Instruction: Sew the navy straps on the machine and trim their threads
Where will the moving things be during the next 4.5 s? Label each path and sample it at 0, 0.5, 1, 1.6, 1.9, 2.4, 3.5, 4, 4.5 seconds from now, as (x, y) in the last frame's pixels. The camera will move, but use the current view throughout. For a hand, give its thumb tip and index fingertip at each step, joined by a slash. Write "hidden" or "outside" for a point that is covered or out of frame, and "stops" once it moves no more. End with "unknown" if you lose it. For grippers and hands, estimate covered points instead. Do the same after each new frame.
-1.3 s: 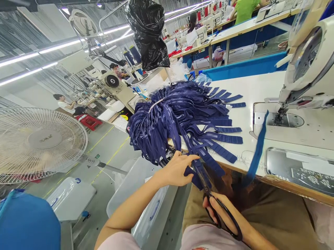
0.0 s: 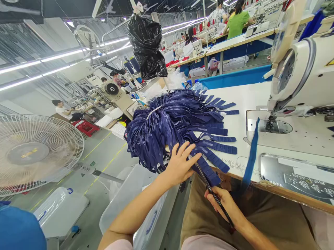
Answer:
black-handled scissors: (211, 191) (213, 192) (213, 201) (210, 186) (208, 184) (216, 193) hidden (205, 176) (206, 177)
tied bundle of navy straps: (171, 128) (171, 127) (170, 127) (168, 126) (168, 127) (168, 127) (167, 127) (166, 127) (163, 126)
left hand: (192, 169)/(200, 156) (195, 169)/(198, 170) (189, 171)/(195, 170) (189, 183)/(193, 170) (193, 164)/(197, 161) (200, 167)/(206, 161) (192, 177)/(197, 153) (195, 156)/(197, 156) (186, 169)/(190, 162)
right hand: (203, 192)/(207, 200) (215, 202)/(207, 206) (212, 208)/(205, 209) (211, 191)/(206, 200) (206, 187)/(201, 191) (214, 198)/(206, 200) unknown

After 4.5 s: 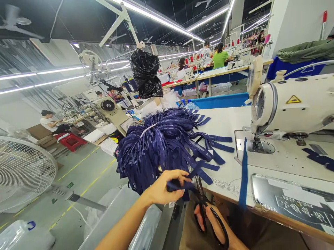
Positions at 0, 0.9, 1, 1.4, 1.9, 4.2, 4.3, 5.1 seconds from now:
black-handled scissors: (204, 203) (200, 193) (201, 196) (199, 192) (200, 191) (201, 228) (203, 237) (230, 241)
tied bundle of navy straps: (159, 147) (158, 147) (159, 147) (159, 148) (159, 146) (154, 156) (156, 157) (162, 155)
left hand: (182, 194)/(186, 185) (183, 171)/(185, 165) (183, 168)/(184, 163) (188, 179)/(191, 170) (188, 164)/(190, 164) (173, 212)/(169, 210) (174, 210)/(169, 211) (195, 226)/(194, 215)
right hand: (205, 206)/(195, 216) (200, 196)/(193, 204) (199, 200)/(193, 208) (198, 191)/(192, 199) (201, 190)/(192, 201) (204, 248)/outside (202, 246)/outside (227, 249)/outside

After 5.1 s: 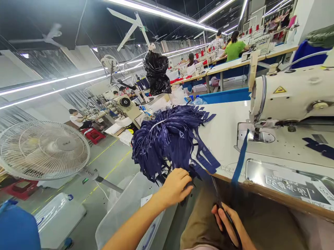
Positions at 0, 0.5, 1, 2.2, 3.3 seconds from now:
black-handled scissors: (220, 205) (221, 211) (205, 200) (204, 180) (208, 171)
left hand: (192, 191)/(192, 184) (197, 174)/(198, 170) (197, 166)/(197, 175) (186, 154)/(192, 155) (197, 146)/(196, 152)
right hand: (216, 209)/(212, 216) (217, 217)/(213, 222) (209, 198)/(198, 213) (203, 179)/(198, 189) (209, 168)/(199, 176)

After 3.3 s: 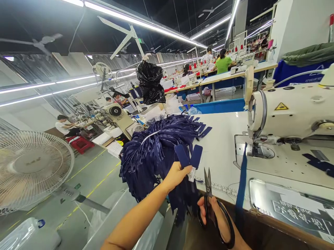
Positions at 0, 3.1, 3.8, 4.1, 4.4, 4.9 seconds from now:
black-handled scissors: (210, 198) (215, 237) (207, 225) (204, 215) (206, 247) (210, 233)
tied bundle of navy straps: (158, 153) (158, 153) (160, 151) (164, 148) (170, 145) (169, 146)
left hand: (196, 167)/(195, 172) (183, 181)/(190, 181) (186, 200)/(189, 191) (197, 191)/(197, 193) (188, 203)/(188, 207) (189, 203)/(191, 206)
right hand: (211, 195)/(199, 204) outside/(204, 244) (209, 227)/(201, 240) (200, 220)/(205, 236) outside (209, 239)/(203, 246)

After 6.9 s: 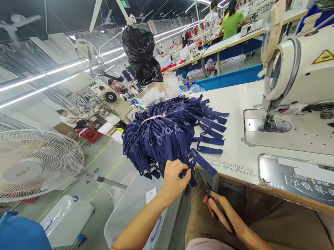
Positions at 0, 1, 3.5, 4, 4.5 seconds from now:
black-handled scissors: (217, 198) (205, 175) (215, 213) (219, 204) (220, 200)
left hand: (188, 168)/(188, 172) (193, 163)/(196, 155) (204, 178)/(206, 177) (209, 185)/(205, 185) (206, 182)/(210, 167)

